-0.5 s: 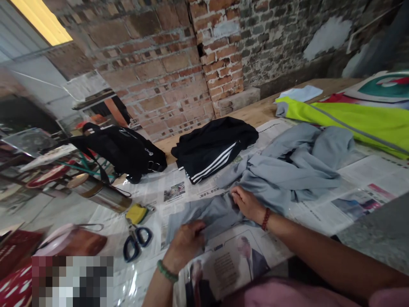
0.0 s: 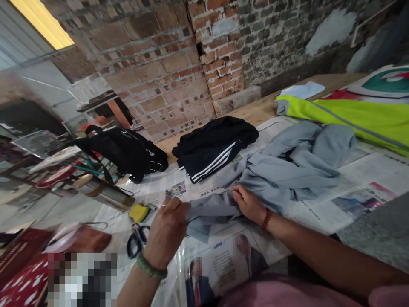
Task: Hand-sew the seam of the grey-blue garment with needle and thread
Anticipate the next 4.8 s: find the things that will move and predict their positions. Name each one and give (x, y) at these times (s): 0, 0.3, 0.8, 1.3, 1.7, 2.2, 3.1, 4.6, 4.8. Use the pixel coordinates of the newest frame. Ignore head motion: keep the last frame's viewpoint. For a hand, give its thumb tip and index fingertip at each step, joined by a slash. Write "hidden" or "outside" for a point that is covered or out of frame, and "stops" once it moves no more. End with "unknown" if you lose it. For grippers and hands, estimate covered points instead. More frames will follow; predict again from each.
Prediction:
grey-blue garment: (272, 174) (273, 173) (275, 173) (268, 177) (257, 186) (261, 182) stops
sewing needle with thread: hidden hidden hidden hidden (263, 191) (255, 222) (228, 226) (221, 214) (219, 214)
left hand: (181, 215)/(194, 213) (171, 219)/(179, 220) (192, 227)/(199, 222) (222, 226)/(223, 227) (224, 228)/(226, 230) (223, 225)/(223, 225) (223, 225)/(224, 226) (222, 219)/(222, 217) (222, 218)/(219, 212)
right hand: (234, 193)/(232, 195) (237, 192)/(233, 193) (235, 196)/(233, 197) (235, 195)/(233, 197) (282, 185)/(282, 181) (255, 224)/(254, 233) (229, 230)/(232, 236) (220, 210)/(223, 212) (219, 210)/(222, 211)

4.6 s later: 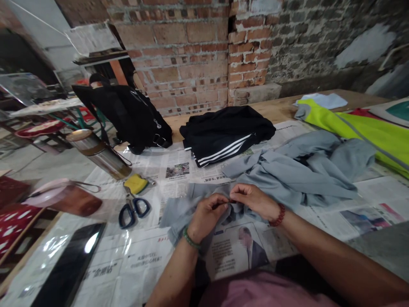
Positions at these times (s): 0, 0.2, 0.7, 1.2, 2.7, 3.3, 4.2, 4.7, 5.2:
grey-blue garment: (280, 175) (280, 175) (280, 176) (281, 175) (270, 187) (284, 174) stops
sewing needle with thread: (229, 200) (227, 200) (228, 199) (231, 177) (232, 129) (226, 193) (225, 201) (224, 202) (231, 198)
left hand: (229, 206)/(229, 204) (230, 205)/(226, 199) (230, 205)/(227, 198) (230, 205)/(225, 196) (231, 211)/(227, 199) (226, 210)/(222, 194) stops
right hand: (230, 196)/(232, 199) (228, 196)/(230, 198) (228, 196)/(231, 199) (232, 175)/(234, 177) (234, 128)/(234, 127) (232, 194)/(227, 199) (232, 200)/(228, 208) (233, 204)/(225, 205) (237, 204)/(230, 201)

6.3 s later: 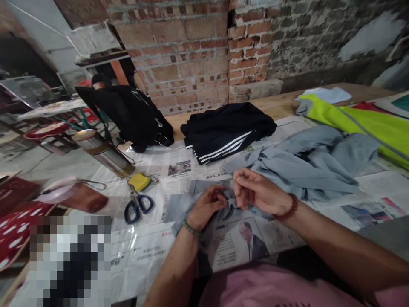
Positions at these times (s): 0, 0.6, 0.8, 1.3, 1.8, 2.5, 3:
grey-blue garment: (284, 168) (284, 170) (287, 165) (270, 184) (284, 171) (288, 172) (290, 170)
sewing needle with thread: (235, 177) (225, 163) (226, 153) (227, 142) (230, 187) hidden hidden
left hand: (229, 204)/(227, 191) (229, 204)/(225, 189) (229, 205)/(225, 189) (229, 205)/(225, 189) (229, 205)/(226, 189) (193, 225)/(203, 198) (189, 222)/(200, 196)
right hand: (237, 179)/(237, 181) (232, 166)/(225, 167) (232, 157)/(225, 159) (231, 144)/(226, 145) (236, 192)/(230, 190) (243, 185)/(238, 185) (243, 184)/(238, 183)

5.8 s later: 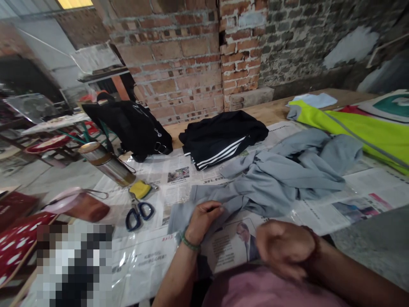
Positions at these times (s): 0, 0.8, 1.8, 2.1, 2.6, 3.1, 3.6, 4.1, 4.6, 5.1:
grey-blue garment: (273, 175) (274, 174) (276, 173) (275, 172) (277, 173) (281, 171) (266, 186) (265, 186) (278, 173) (278, 173)
sewing needle with thread: hidden (227, 211) (224, 204) (224, 203) (228, 183) (227, 163) (233, 143) (234, 144) (222, 199) (222, 205)

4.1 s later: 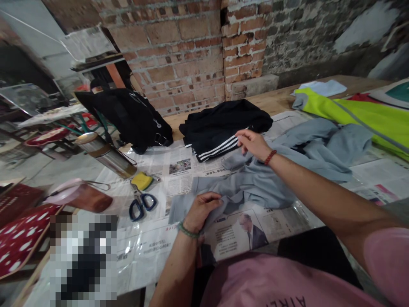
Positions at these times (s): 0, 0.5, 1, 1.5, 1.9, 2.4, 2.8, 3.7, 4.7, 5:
grey-blue garment: (268, 177) (282, 164) (282, 164) (282, 163) (281, 164) (276, 167) (275, 165) (279, 162) (275, 167) (281, 163)
sewing needle with thread: (236, 135) (223, 190) (224, 196) (220, 190) (219, 198) (217, 196) (217, 192) (213, 153) (219, 184) hidden
left hand: (224, 202)/(222, 200) (224, 201)/(222, 200) (225, 201)/(224, 201) (223, 198)/(220, 197) (220, 198)/(220, 198) (220, 200)/(219, 200) (220, 199)/(219, 201) (219, 200)/(218, 200) (221, 200)/(220, 200) (226, 212)/(224, 205)
right hand: (238, 139)/(234, 138) (230, 187)/(226, 193) (229, 192)/(225, 200) (229, 185)/(220, 186) (223, 204)/(220, 200) (223, 200)/(218, 204) (222, 192)/(219, 195) (218, 152)/(213, 154) (225, 185)/(218, 186) (233, 181)/(226, 181)

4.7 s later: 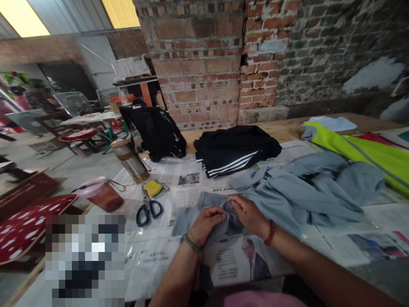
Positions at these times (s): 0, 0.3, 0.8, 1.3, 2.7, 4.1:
sewing needle with thread: (228, 200) hidden hidden hidden (232, 204) (230, 183)
left hand: (228, 217)/(227, 217) (232, 230)/(230, 223) (230, 221)/(227, 224) (230, 221)/(228, 223) (227, 220)/(229, 220) (231, 219)/(227, 217)
right hand: (234, 202)/(227, 203) (241, 200)/(234, 199) (253, 190)/(246, 187) (258, 211)/(253, 212) (237, 202)/(239, 210) (231, 185)/(231, 183)

